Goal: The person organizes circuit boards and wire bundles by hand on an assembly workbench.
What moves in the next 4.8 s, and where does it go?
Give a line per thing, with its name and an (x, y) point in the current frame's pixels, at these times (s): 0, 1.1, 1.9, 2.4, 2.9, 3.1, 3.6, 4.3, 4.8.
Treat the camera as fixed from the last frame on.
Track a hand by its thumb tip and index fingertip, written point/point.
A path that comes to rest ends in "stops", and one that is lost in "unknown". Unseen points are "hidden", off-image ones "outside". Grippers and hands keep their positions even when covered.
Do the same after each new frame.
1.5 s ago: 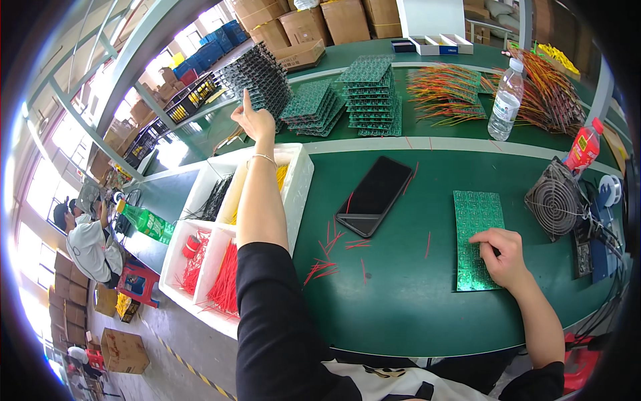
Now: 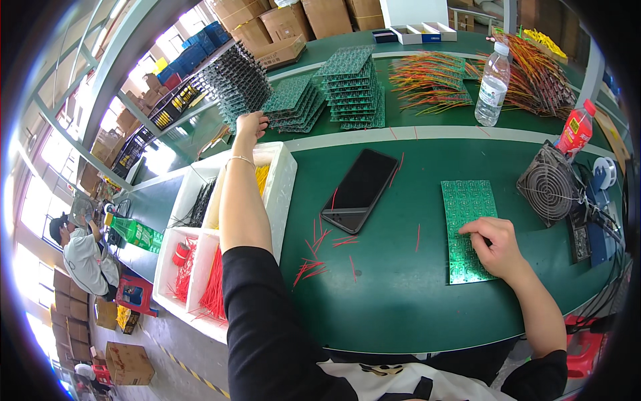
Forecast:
left hand: (261, 111)/(262, 114) (240, 105)/(252, 118) (226, 126)/(250, 132) (227, 124)/(244, 124) (222, 121)/(234, 119) (225, 118)/(239, 115) (225, 112)/(232, 108) (221, 103)/(227, 98) (222, 100)/(227, 95)

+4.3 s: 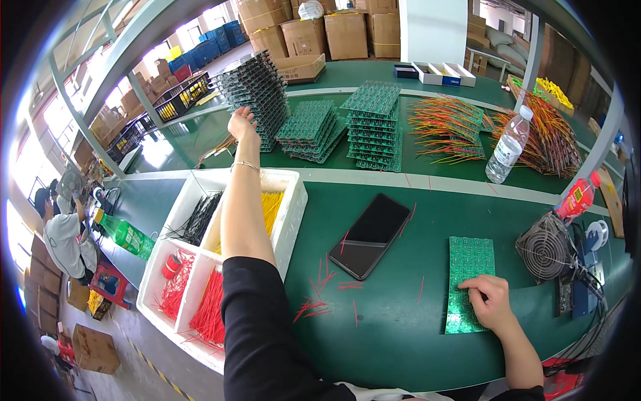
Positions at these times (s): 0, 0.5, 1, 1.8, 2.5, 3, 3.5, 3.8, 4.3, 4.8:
left hand: (234, 112)/(241, 106) (237, 109)/(242, 104) (248, 110)/(247, 103) (260, 110)/(246, 93) (259, 100)/(241, 82) (256, 93)/(244, 73) (307, 143)/(299, 114) (311, 138)/(315, 108) (300, 142)/(305, 119) (307, 147)/(313, 123)
right hand: (473, 288)/(464, 288) (473, 288)/(464, 287) (473, 288)/(465, 287) (473, 288)/(464, 287) (472, 287)/(463, 286) (471, 285)/(462, 285) (471, 286)/(462, 284) (468, 284)/(461, 282) (460, 286)/(454, 282) (462, 286)/(457, 282)

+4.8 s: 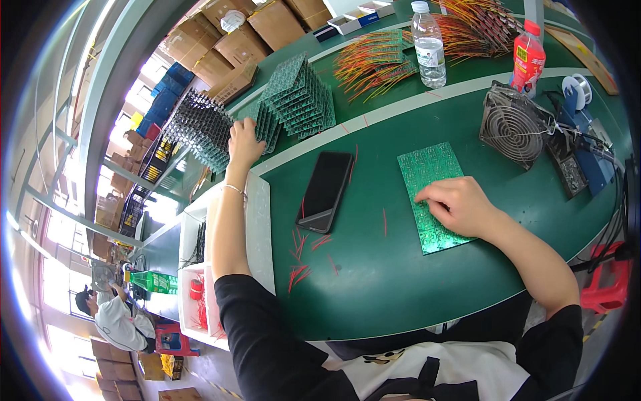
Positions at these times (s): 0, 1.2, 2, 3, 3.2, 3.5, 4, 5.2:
green circuit board panel: (251, 117) (281, 76) (287, 81) hidden hidden hidden hidden hidden
green circuit board panel: hidden (235, 134) (234, 99) (289, 77) (291, 76) (290, 76) (290, 76) hidden
left hand: (259, 145)/(253, 125) (270, 110)/(269, 83) (245, 105)/(213, 114) (289, 102)/(290, 85) (296, 102)/(292, 85) (295, 104)/(291, 84) (299, 112)/(293, 85) (290, 104)/(288, 92)

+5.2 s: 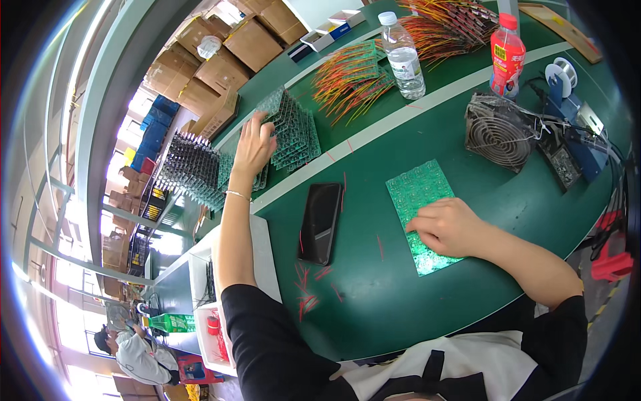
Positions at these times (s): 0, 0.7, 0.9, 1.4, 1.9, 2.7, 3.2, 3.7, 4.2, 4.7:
small stack of green circuit boards: (276, 112) (275, 112) (276, 111) (275, 113) (275, 111) (220, 118) (226, 143) (228, 145) stops
left hand: (275, 137)/(271, 126) (274, 138)/(282, 134) (275, 141)/(283, 135) (271, 132)/(275, 109) (271, 130)/(270, 100) (224, 144)/(213, 121) (228, 169)/(220, 143) (246, 155)/(242, 130) (294, 153)/(292, 135) (298, 160)/(292, 134)

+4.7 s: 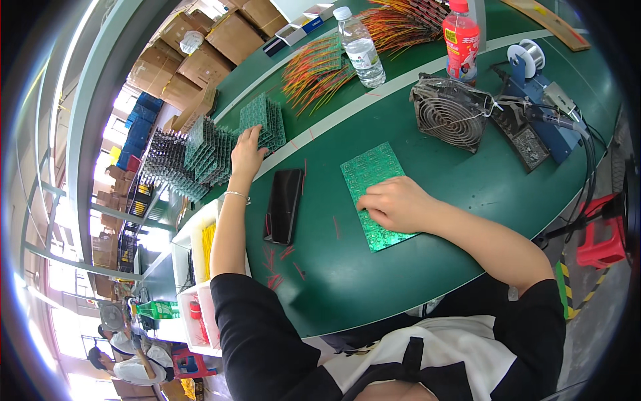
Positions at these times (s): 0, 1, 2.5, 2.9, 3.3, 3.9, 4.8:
circuit board with red and yellow wires: (314, 66) (314, 66) (314, 66) (314, 66) (314, 66) (329, 59) (321, 52)
left hand: (267, 150)/(261, 126) (354, 219)/(361, 202) (360, 231)/(365, 214) (368, 230)/(365, 219) (372, 230)/(365, 224) (378, 237)/(371, 224) (370, 241)/(367, 228)
right hand: (372, 211)/(368, 208) (373, 216)/(373, 213) outside (315, 215)/(299, 218) (318, 71)/(328, 58) (334, 57)/(343, 53) (292, 62)/(299, 56)

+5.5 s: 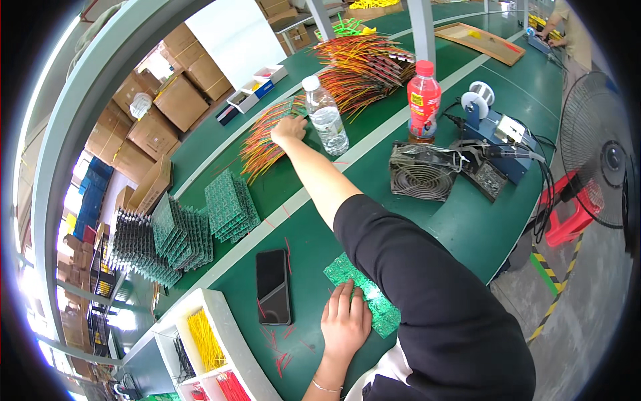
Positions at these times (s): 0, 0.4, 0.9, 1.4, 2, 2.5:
left hand: (362, 304)/(358, 293) (353, 295)/(352, 286) (349, 296)/(351, 285) (346, 315)/(344, 294) (359, 354)/(347, 343) (366, 365)/(373, 360)
right hand: (275, 129)/(290, 122) (256, 144)/(263, 128) (448, 271)/(440, 271) (490, 216)/(488, 214) (492, 211)/(495, 219) (531, 201)/(526, 208)

